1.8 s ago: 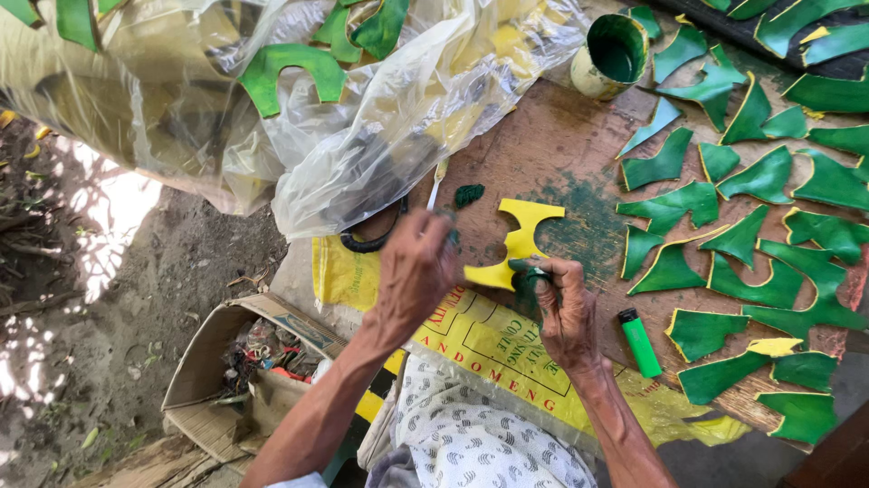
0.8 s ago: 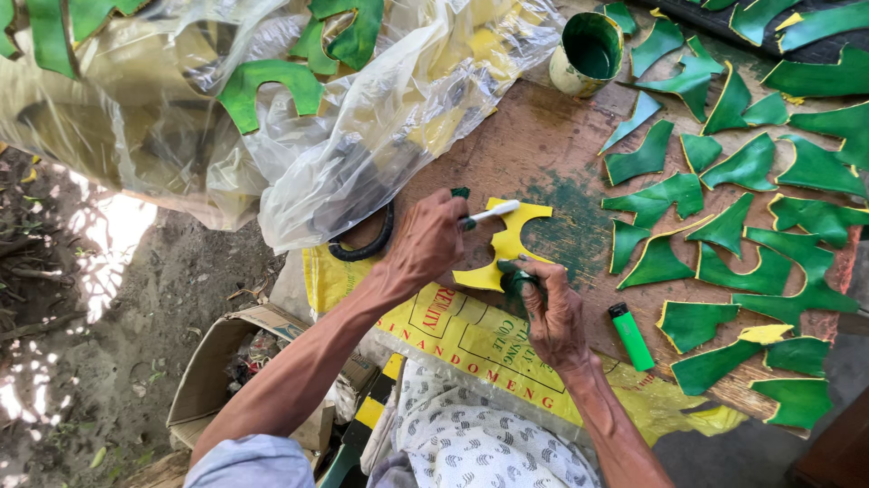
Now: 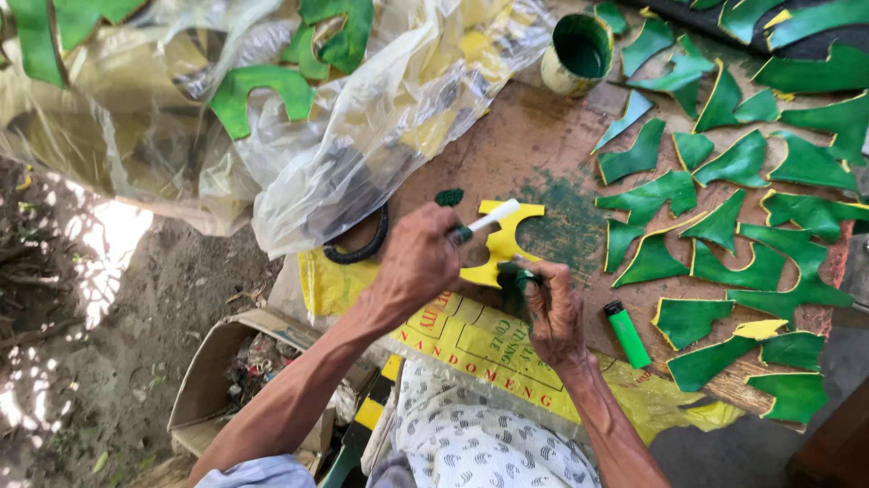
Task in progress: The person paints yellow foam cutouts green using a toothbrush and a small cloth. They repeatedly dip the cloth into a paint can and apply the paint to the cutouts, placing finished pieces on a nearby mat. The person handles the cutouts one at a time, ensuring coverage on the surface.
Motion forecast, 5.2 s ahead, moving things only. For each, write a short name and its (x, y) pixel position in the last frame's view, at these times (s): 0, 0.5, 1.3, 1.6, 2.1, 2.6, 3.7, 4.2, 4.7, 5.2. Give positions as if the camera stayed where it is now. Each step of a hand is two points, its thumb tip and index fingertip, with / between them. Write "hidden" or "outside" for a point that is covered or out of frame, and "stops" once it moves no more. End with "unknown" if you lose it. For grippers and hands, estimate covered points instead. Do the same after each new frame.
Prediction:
H-shaped foam cutout: (501, 244) (508, 246) (509, 254) (515, 255) (510, 255) (506, 256) (504, 251) (501, 248) (505, 255) (508, 255)
white toothbrush with teal grip: (481, 222) (484, 264) (485, 269) (482, 255) (501, 275) (495, 259) (429, 207) (428, 191) (413, 219) (413, 219)
small green-stained cloth: (513, 279) (532, 215) (535, 222) (536, 222) (536, 221) (537, 221) (531, 228) (531, 227) (534, 226) (538, 223)
left hand: (466, 235)/(449, 240) (459, 274)/(469, 268) (455, 268)/(461, 281) (453, 256)/(457, 262) (467, 267)/(480, 274) (458, 258)/(487, 250) (405, 222)/(406, 221) (437, 217)/(446, 206) (482, 293)/(490, 293) (498, 312)/(499, 286)
right hand: (530, 282)/(528, 268) (536, 211)/(533, 204) (539, 220)/(538, 217) (539, 219)/(538, 215) (542, 218)/(538, 215) (542, 220)/(538, 216) (534, 224)/(532, 218) (535, 225)/(533, 218) stops

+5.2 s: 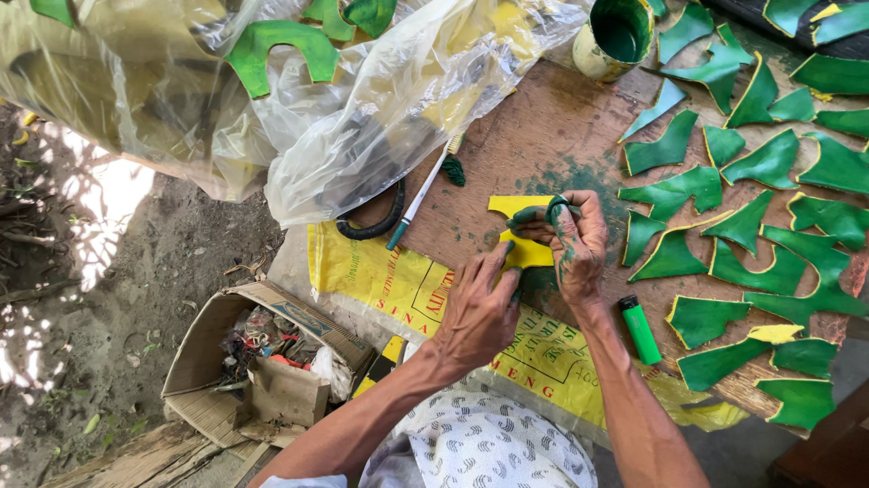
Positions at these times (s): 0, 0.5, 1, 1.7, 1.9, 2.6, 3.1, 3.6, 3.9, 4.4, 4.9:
H-shaped foam cutout: (524, 241) (519, 229) (519, 216) (518, 217) (521, 217) (522, 214) (521, 218) (527, 212) (525, 213) (524, 214) (527, 224)
small green-stained cloth: (557, 209) (613, 140) (608, 44) (609, 47) (610, 47) (626, 16) (604, 101) (580, 191) (577, 191) (576, 191) (570, 188)
left hand: (510, 299)/(513, 272) (509, 292)/(522, 247) (511, 284)/(522, 233) (512, 283)/(523, 233) (511, 284)/(524, 232) (514, 283)/(522, 232) (514, 285)/(523, 235) (516, 280)/(536, 240) (523, 274)/(538, 239) (512, 267)/(523, 227) (524, 288)/(517, 233)
right hand: (561, 209)/(558, 202) (620, 140)/(623, 135) (607, 50)/(616, 41) (620, 54)/(619, 40) (610, 55)/(621, 40) (635, 32)/(643, 19) (646, 52)/(656, 48) (582, 193)/(588, 190) (579, 193)/(585, 191) stops

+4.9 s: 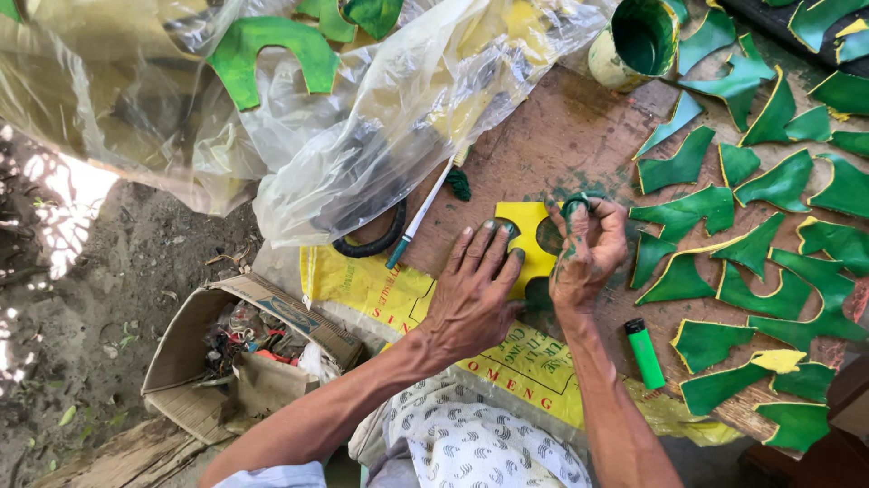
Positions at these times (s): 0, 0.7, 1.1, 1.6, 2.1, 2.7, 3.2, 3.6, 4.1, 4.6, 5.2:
small green-stained cloth: (574, 206) (527, 211) (531, 206) (523, 195) (538, 197) (544, 198) (546, 203) (534, 208) (544, 208) (532, 218) (524, 222)
right hand: (581, 207)/(587, 204) (527, 213)/(541, 210) (526, 207)/(542, 206) (516, 200)/(532, 198) (532, 198)/(549, 200) (550, 197)/(566, 198) (544, 205)/(561, 204) (529, 212)/(545, 212) (541, 210)/(560, 208) (536, 230)/(546, 216) (526, 223)/(535, 210)

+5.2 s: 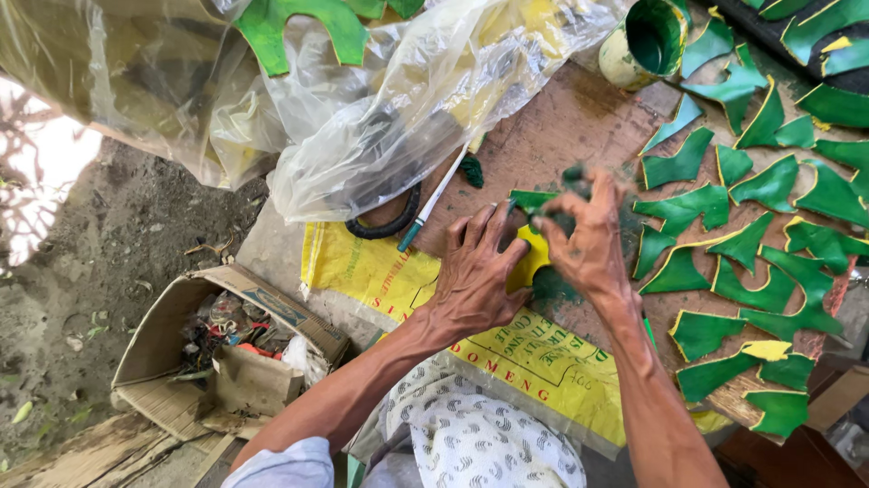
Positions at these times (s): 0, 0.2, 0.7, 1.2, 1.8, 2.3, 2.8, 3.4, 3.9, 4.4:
small green-stained cloth: (536, 218) (531, 211) (527, 227) (530, 238) (534, 235) (569, 247) (565, 245) (603, 256) (590, 255) (558, 253)
left hand: (527, 296)/(523, 247) (528, 295)/(523, 246) (526, 295)/(514, 216) (525, 295)/(512, 216) (527, 294)/(515, 215) (529, 296)/(517, 221) (528, 294)/(520, 226) (528, 294)/(519, 213) stops
right hand: (538, 219)/(548, 206) (535, 218)/(543, 206) (530, 236)/(539, 222) (539, 237)/(549, 229) (538, 240)/(552, 237) (561, 250)/(577, 253) (558, 253)/(575, 255) (590, 261)/(606, 265) (594, 258)/(609, 260) (554, 258)/(569, 258)

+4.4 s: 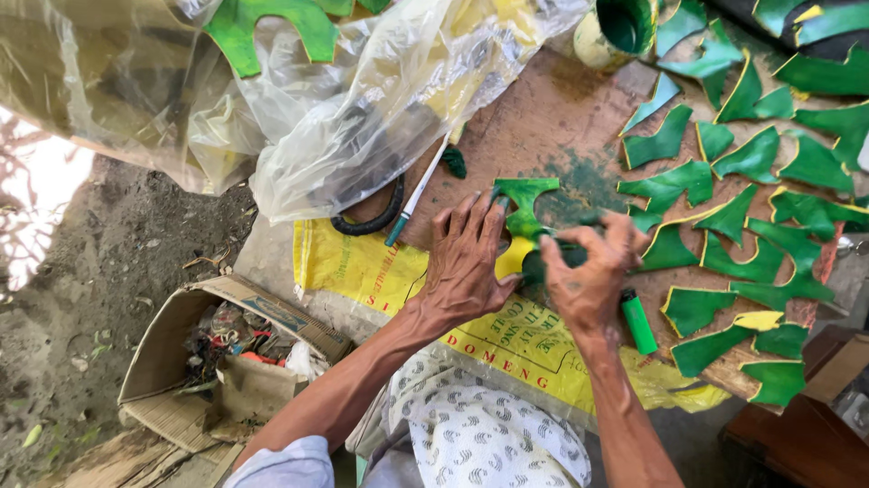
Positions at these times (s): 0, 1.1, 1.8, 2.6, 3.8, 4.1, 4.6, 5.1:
small green-stained cloth: (546, 237) (539, 223) (512, 222) (506, 187) (506, 187) (502, 189) (553, 186) (539, 205)
left hand: (515, 280)/(501, 202) (516, 281)/(500, 200) (516, 282)/(495, 198) (519, 280)/(502, 209) (519, 282)/(503, 218) (520, 280)/(501, 217) (517, 285)/(511, 225) (521, 287)/(520, 221)
right hand: (542, 243)/(556, 241) (542, 224)/(557, 222) (520, 222)/(535, 217) (511, 184)/(531, 181) (509, 193)/(516, 180) (503, 192)/(512, 180) (551, 190)/(565, 183) (542, 206)/(549, 199)

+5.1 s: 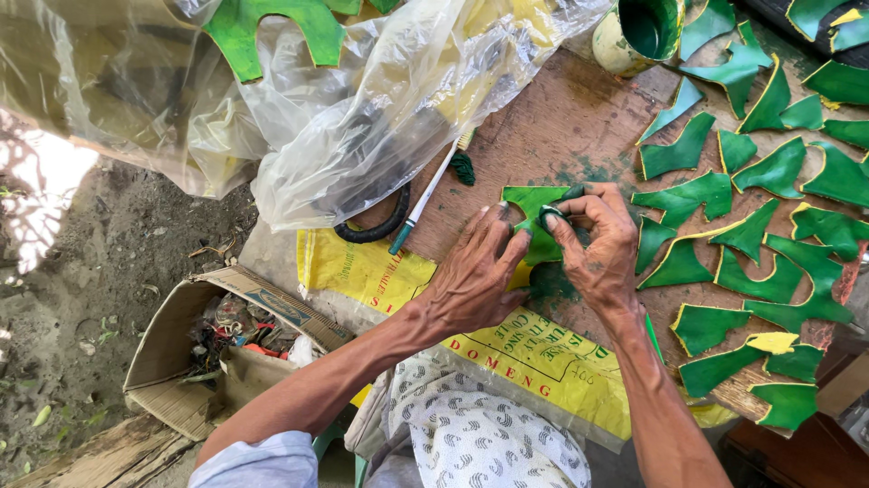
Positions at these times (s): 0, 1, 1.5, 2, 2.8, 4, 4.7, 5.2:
small green-stained cloth: (549, 216) (552, 194) (570, 252) (614, 253) (527, 258) (527, 268) (539, 272) (594, 247)
left hand: (525, 300)/(527, 232) (523, 295)/(520, 223) (522, 295)/(519, 218) (524, 296)/(519, 221) (494, 296)/(513, 217) (501, 303)/(526, 230) stops
right hand: (551, 217)/(559, 210) (557, 200)/(573, 195) (578, 253)/(578, 246) (609, 261)/(623, 248) (523, 263)/(536, 253) (533, 268)/(541, 258) (538, 280)/(552, 275) (583, 254)/(598, 248)

